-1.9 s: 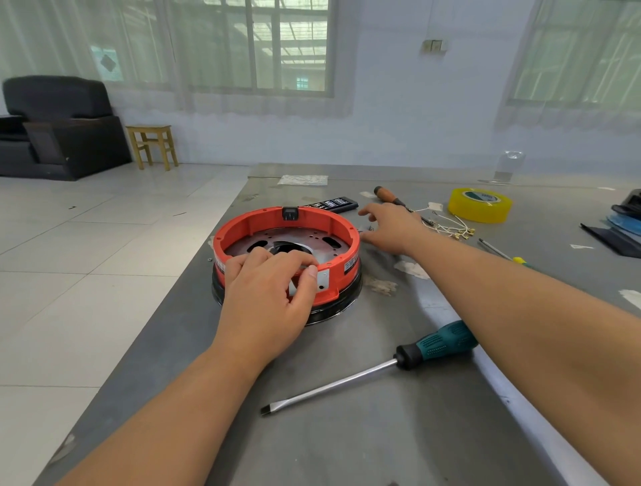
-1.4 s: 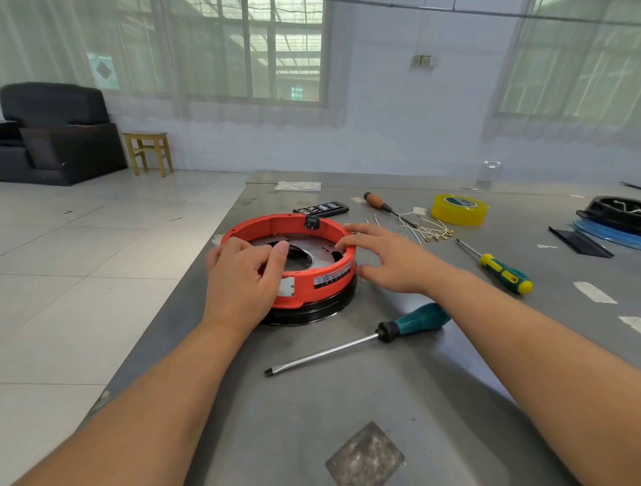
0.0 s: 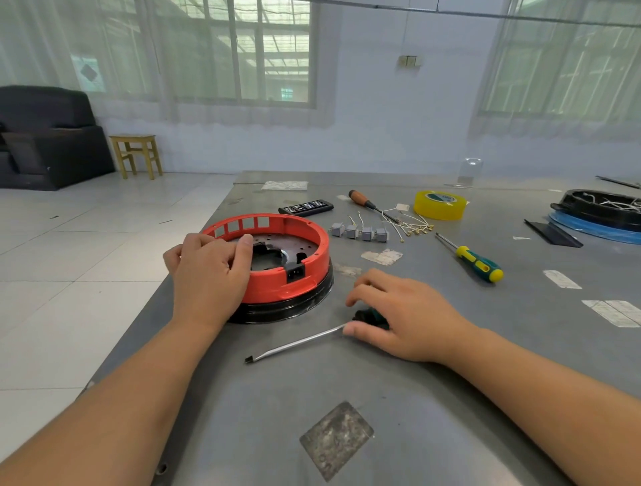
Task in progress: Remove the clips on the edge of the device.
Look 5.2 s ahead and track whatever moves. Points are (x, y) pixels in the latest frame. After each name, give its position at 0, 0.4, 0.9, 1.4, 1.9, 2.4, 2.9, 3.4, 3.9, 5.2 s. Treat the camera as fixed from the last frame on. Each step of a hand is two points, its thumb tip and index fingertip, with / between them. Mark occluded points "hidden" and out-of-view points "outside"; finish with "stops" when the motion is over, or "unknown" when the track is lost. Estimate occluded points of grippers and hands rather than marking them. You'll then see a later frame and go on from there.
round red and black device casing: (264, 267) (265, 265) (265, 266) (278, 269) (271, 265) stops
teal and black flathead screwdriver: (353, 324) (363, 310) (419, 267) (420, 272) stops
left hand: (242, 236)/(241, 276) (281, 248)/(275, 275) (273, 249)/(266, 285) (277, 254)/(282, 271) (233, 255)/(239, 238) (215, 252)/(229, 246) (211, 252)/(228, 248) (212, 253)/(229, 248) (213, 252)/(231, 249) (298, 232)/(298, 255)
right hand: (346, 323)/(348, 304) (358, 307)/(362, 304) (408, 262)/(424, 267) (403, 265)/(422, 261) (249, 249)/(262, 262) (239, 249)/(255, 269) (238, 248)/(265, 264) (242, 245)/(265, 262) (236, 235)/(264, 265) (322, 244)/(315, 264)

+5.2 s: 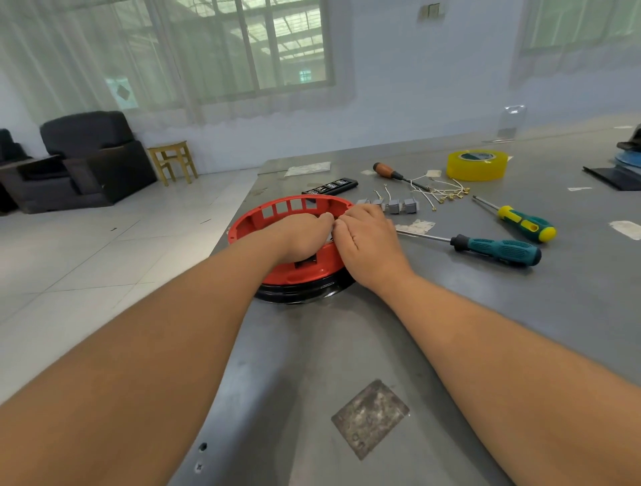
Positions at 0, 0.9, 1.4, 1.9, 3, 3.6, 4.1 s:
round red and black device casing: (297, 248) (296, 248) (295, 247) (299, 243) (275, 235) stops
small black socket clip: hidden (300, 234) (305, 223) (395, 190) (344, 191) (346, 203) (350, 203)
left hand: (318, 213)/(321, 237) (304, 162)/(315, 232) (298, 159)/(317, 214) (354, 234)/(344, 237) (319, 239)/(313, 224) stops
right hand: (342, 222)/(339, 243) (317, 227)/(322, 212) (301, 236)/(307, 212) (389, 199)/(393, 184) (337, 197)/(337, 197) (340, 209)/(346, 199) (350, 209)/(351, 203)

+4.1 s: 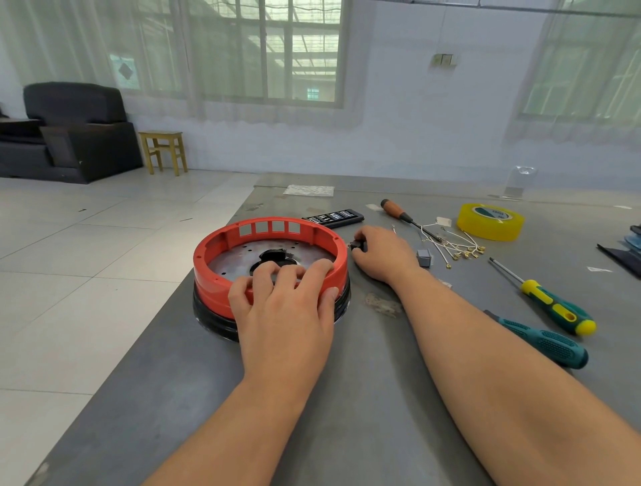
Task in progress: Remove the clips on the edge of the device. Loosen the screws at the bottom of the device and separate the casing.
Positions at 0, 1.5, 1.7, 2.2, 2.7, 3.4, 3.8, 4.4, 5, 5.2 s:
round red and black device casing: (271, 278) (279, 303) (280, 303) (282, 303) (312, 285) (362, 256) (369, 248) (322, 211) (338, 231) (341, 224)
teal and black flathead screwdriver: (493, 318) (488, 322) (484, 318) (525, 315) (532, 323) stops
small black socket clip: (359, 245) (378, 257) (378, 257) (378, 257) hidden hidden hidden hidden hidden hidden
left hand: (328, 287)/(323, 265) (311, 342)/(290, 305) (310, 350)/(301, 302) (316, 356)/(304, 304) (332, 362)/(325, 317) (357, 374)/(366, 310) (350, 360)/(362, 283) (314, 301)/(273, 257) (298, 267)/(313, 268) (336, 295)/(333, 283)
right hand: (357, 249)/(357, 241) (486, 324)/(477, 317) (477, 316)/(468, 309) (536, 320)/(512, 307) (457, 291)/(454, 281) (428, 284)/(428, 275) (446, 273)/(437, 269) (406, 267)/(410, 262) (395, 301)/(392, 272) (397, 299)/(392, 274)

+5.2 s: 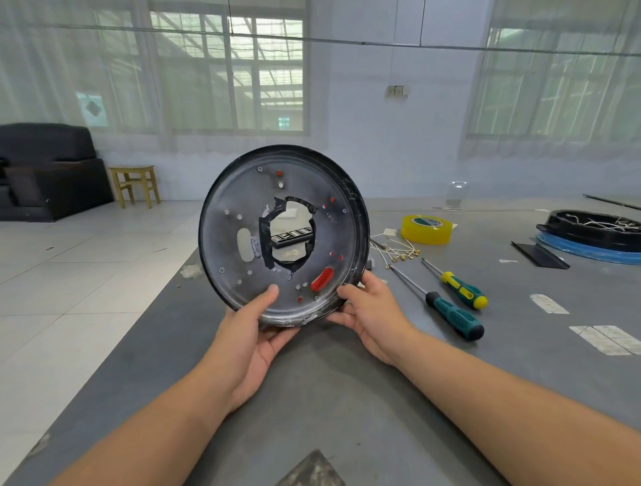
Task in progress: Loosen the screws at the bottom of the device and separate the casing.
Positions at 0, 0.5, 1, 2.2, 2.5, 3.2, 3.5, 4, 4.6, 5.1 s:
round red and black device casing: (283, 236) (286, 232) (273, 240) (261, 239) (239, 237) (238, 234) (239, 233) (271, 233) (265, 232) (257, 239)
yellow and green screwdriver: (453, 282) (453, 282) hidden (371, 262) (330, 304) (316, 325) (316, 325) (325, 324) (323, 316) (318, 309)
small metal screw: (307, 299) (310, 297) (306, 301) (282, 300) (265, 296) (261, 295) (261, 295) (268, 297) (267, 299) (261, 304)
left hand: (280, 290)/(281, 284) (299, 300)/(272, 285) (285, 311)/(269, 285) (265, 306)/(248, 274) (244, 303)/(234, 275) (237, 296)/(224, 278) (238, 296)/(229, 279) (248, 290)/(244, 274) (247, 290)/(241, 273) (239, 285)/(225, 280)
right hand: (333, 292)/(328, 272) (330, 287)/(324, 274) (398, 240)/(393, 228) (378, 269)/(374, 258) (328, 314)/(329, 298) (318, 334)/(312, 323) (319, 334)/(311, 325) (327, 325)/(319, 329) (346, 342)/(312, 303) (333, 298)/(338, 292)

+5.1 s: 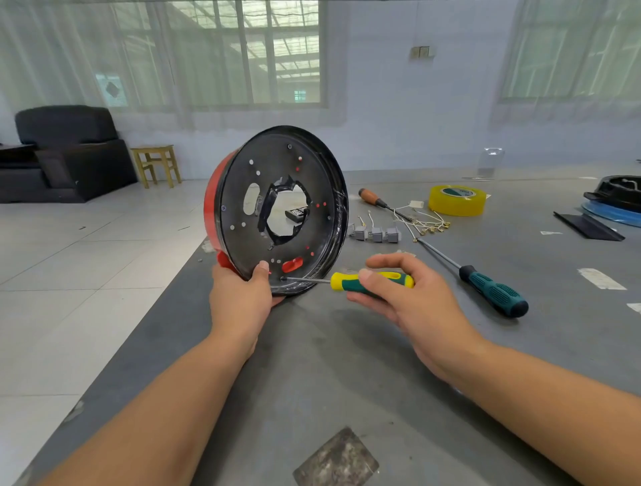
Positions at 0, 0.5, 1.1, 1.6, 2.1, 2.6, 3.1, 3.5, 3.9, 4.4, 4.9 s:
right hand: (361, 271)/(365, 265) (365, 306)/(355, 285) (375, 250)/(363, 283) (358, 277)/(368, 267) (371, 267)/(373, 267) (366, 275)/(371, 258) (365, 281)/(374, 257) (372, 266)/(376, 259) (371, 267)/(374, 262) (364, 279)/(371, 254) (364, 287)/(364, 268)

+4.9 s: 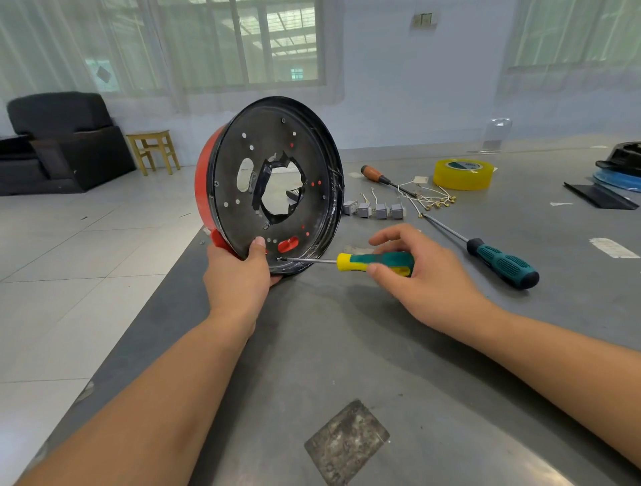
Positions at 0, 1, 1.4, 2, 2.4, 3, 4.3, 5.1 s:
round red and black device casing: (270, 186) (273, 201) (289, 241) (290, 242) (290, 242) (290, 242) (290, 242) (290, 231)
yellow and green screwdriver: (351, 262) (374, 250) (381, 242) (381, 245) (380, 246) (377, 205) (379, 254) (487, 190)
small metal screw: (282, 259) (286, 236) (297, 220) (290, 227) (284, 231) (357, 259) (350, 272) hidden
left hand: (257, 235)/(241, 229) (239, 229)/(222, 240) (243, 229)/(242, 254) (286, 238)/(290, 215) (271, 228)/(283, 220) (347, 264)/(360, 249) (348, 267)/(339, 257) (330, 259)/(319, 256)
right hand: (369, 263)/(370, 243) (395, 268)/(389, 244) (402, 255)/(396, 235) (402, 255)/(394, 237) (404, 254)/(395, 241) (405, 211)/(366, 225) (358, 275)/(356, 271) (475, 209)/(475, 206)

